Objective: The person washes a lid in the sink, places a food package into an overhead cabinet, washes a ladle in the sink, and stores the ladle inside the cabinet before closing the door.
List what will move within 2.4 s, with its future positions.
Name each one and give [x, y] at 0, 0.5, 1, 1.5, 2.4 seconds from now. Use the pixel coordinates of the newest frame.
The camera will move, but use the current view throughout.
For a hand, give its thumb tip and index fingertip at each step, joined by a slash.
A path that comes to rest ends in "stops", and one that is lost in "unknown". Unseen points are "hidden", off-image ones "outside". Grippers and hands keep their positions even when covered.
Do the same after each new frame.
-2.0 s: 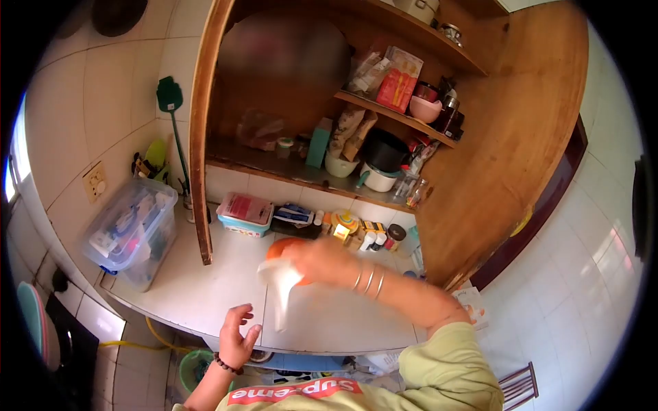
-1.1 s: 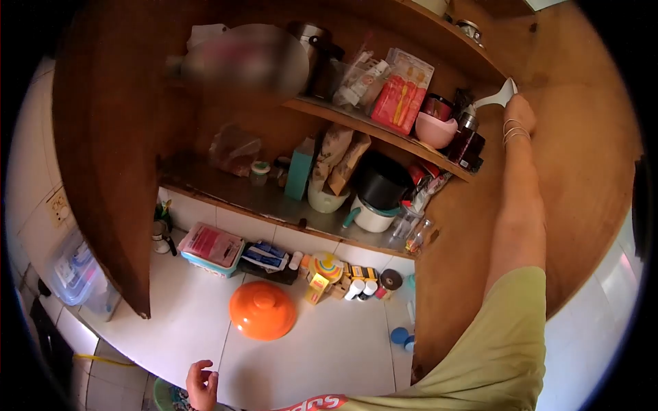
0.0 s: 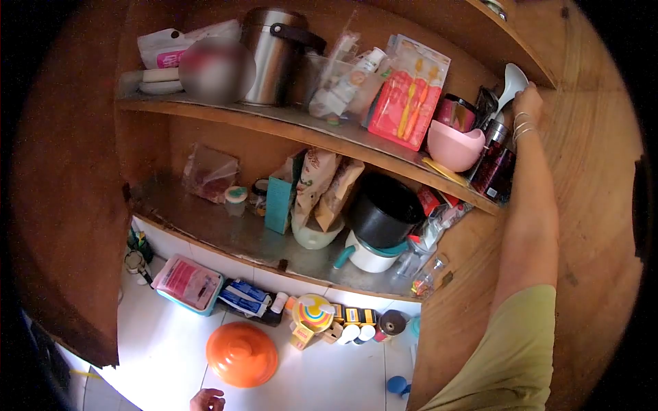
right hand: [524, 89]/[525, 85] [504, 93]/[510, 91] [508, 90]/[510, 96] [511, 96]/[516, 103] [516, 99]/[522, 108]

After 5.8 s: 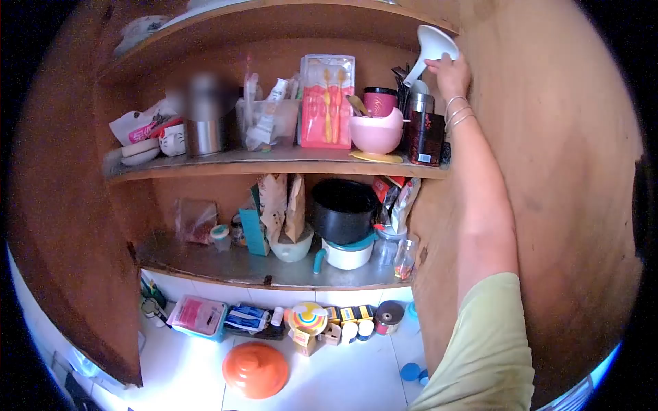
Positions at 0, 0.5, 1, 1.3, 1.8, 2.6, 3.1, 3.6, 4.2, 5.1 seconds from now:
white plastic ladle: hidden [435, 46] [417, 43] [416, 30] [341, 71] [259, 60] [184, 139] [155, 294] [192, 280] [287, 89]

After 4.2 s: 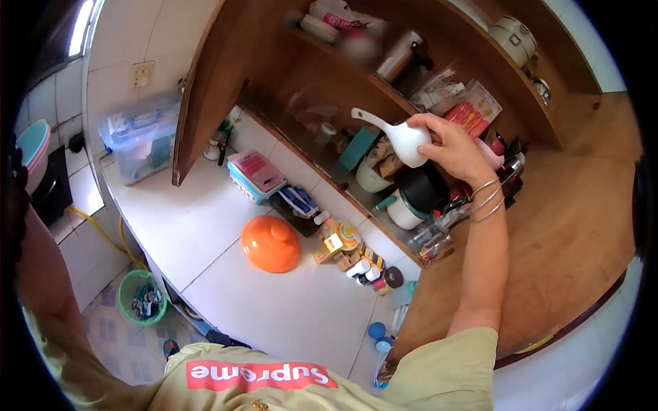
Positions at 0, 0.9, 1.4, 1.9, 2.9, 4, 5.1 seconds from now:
white plastic ladle: [401, 139] [488, 107] [485, 88] [494, 98] [477, 71] hidden hidden
right hand: [424, 149]/[412, 126] [505, 121]/[500, 98] [504, 92]/[492, 80] [510, 103]/[505, 93] [479, 70]/[488, 63] [466, 94]/[484, 91] [261, 237]/[262, 227]

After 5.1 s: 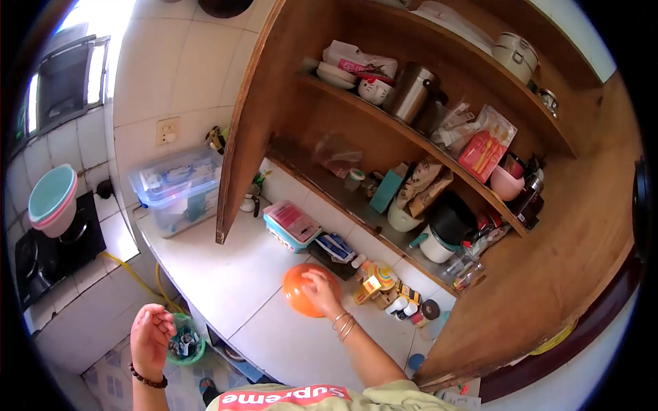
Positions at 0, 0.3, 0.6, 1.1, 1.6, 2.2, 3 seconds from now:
wooden cabinet door: [262, 108] [262, 108] [262, 108] [262, 108] [262, 108] [262, 108] [312, 168]
wooden cabinet door: [550, 252] [550, 252] [550, 252] [550, 252] [550, 252] [523, 289] [496, 275]
left hand: [146, 312]/[158, 311] [170, 316]/[182, 316] [190, 325]/[201, 327] [157, 314]/[167, 313] [165, 298]/[173, 284] [206, 253]/[205, 218] [288, 315]/[308, 295]
right hand: [304, 287]/[305, 277] [312, 300]/[313, 291] [314, 311]/[316, 301] [312, 337]/[312, 328] [304, 359]/[306, 349] [390, 395]/[396, 386] [366, 365]/[388, 348]

